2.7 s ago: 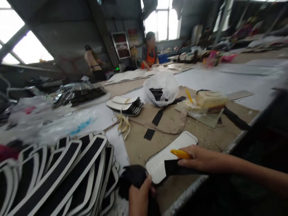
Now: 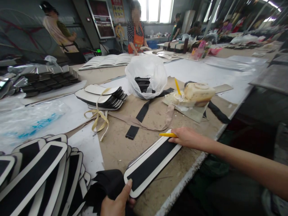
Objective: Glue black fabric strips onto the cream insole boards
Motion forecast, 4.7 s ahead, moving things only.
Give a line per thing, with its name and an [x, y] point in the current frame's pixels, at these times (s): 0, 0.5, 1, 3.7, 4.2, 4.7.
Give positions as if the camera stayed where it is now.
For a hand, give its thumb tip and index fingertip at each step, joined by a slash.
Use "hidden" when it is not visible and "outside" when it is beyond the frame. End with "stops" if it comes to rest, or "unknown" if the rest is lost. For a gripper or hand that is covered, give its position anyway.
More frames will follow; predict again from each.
yellow glue brush: [171, 135] [179, 128] [185, 134] [186, 87] [185, 90] [209, 101]
bundle of black fabric strips: [107, 186] [105, 190] [97, 205] hidden hidden [110, 187]
cream insole board: [153, 163] [153, 163] [155, 172] [124, 144] stops
black fabric strip: [153, 163] [154, 164] [155, 171] [124, 144] stops
left hand: [132, 178]/[129, 193] [131, 180]/[126, 198] [122, 197]/outside unknown
right hand: [170, 140]/[173, 139] [173, 132]/[179, 134] [175, 140]/[183, 144] [181, 89]/[183, 89] [180, 95]/[181, 93] [202, 98]/[198, 104]

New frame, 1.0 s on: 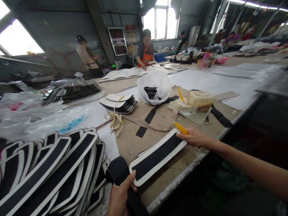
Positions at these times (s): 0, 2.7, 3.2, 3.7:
yellow glue brush: [184, 131] [186, 94] [185, 96] [203, 104]
bundle of black fabric strips: [119, 172] hidden hidden [126, 165]
cream insole board: [159, 157] [136, 137] stops
black fabric strip: [159, 157] [136, 137] stops
right hand: [176, 135]/[183, 139] [182, 96]/[184, 96] [181, 100]/[182, 99] [198, 102]/[195, 107]

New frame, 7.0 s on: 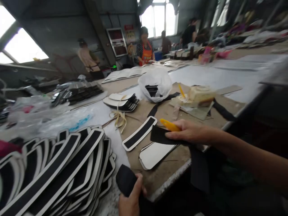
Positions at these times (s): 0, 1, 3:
yellow glue brush: [173, 127] [149, 150] [175, 126]
bundle of black fabric strips: [127, 181] [129, 163] [125, 169]
black fabric strip: [187, 144] [163, 149] [158, 151]
left hand: [138, 175]/[138, 179] [144, 158]/[144, 165] [136, 165]/[133, 169]
right hand: [162, 137]/[163, 142] [151, 154]/[153, 153] [171, 130]/[173, 130]

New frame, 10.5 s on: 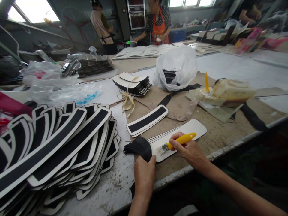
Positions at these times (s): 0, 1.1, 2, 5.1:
yellow glue brush: [177, 142] [201, 145] [154, 153] hidden
bundle of black fabric strips: [140, 149] hidden [134, 167] [134, 150]
right hand: [171, 140]/[171, 142] [194, 141]/[193, 141] [139, 162]/[151, 169] unknown

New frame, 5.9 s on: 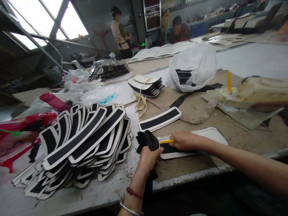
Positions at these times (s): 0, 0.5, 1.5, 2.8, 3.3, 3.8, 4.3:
yellow glue brush: [169, 142] [177, 140] [209, 131] [238, 139] [240, 144] [243, 146] [235, 142]
bundle of black fabric strips: [148, 142] [148, 142] [149, 143] [145, 148] [137, 155] [135, 159] [133, 158]
cream insole board: [194, 143] [194, 143] [194, 143] [188, 147] [182, 153] [184, 153] [176, 152]
black fabric strip: [189, 149] [187, 148] [185, 145] [187, 147] [182, 152] [184, 153] [175, 151]
left hand: [163, 148]/[160, 154] [160, 149]/[159, 153] [163, 149]/[159, 156] [158, 152]/[153, 154] [149, 156]/[141, 150] [147, 160]/[141, 149] [144, 155]/[139, 152]
right hand: [171, 146]/[173, 146] [182, 148]/[185, 145] [206, 135]/[211, 136] [221, 137]/[231, 146] [217, 140]/[229, 148] [218, 142]/[236, 158] [214, 140]/[224, 151]

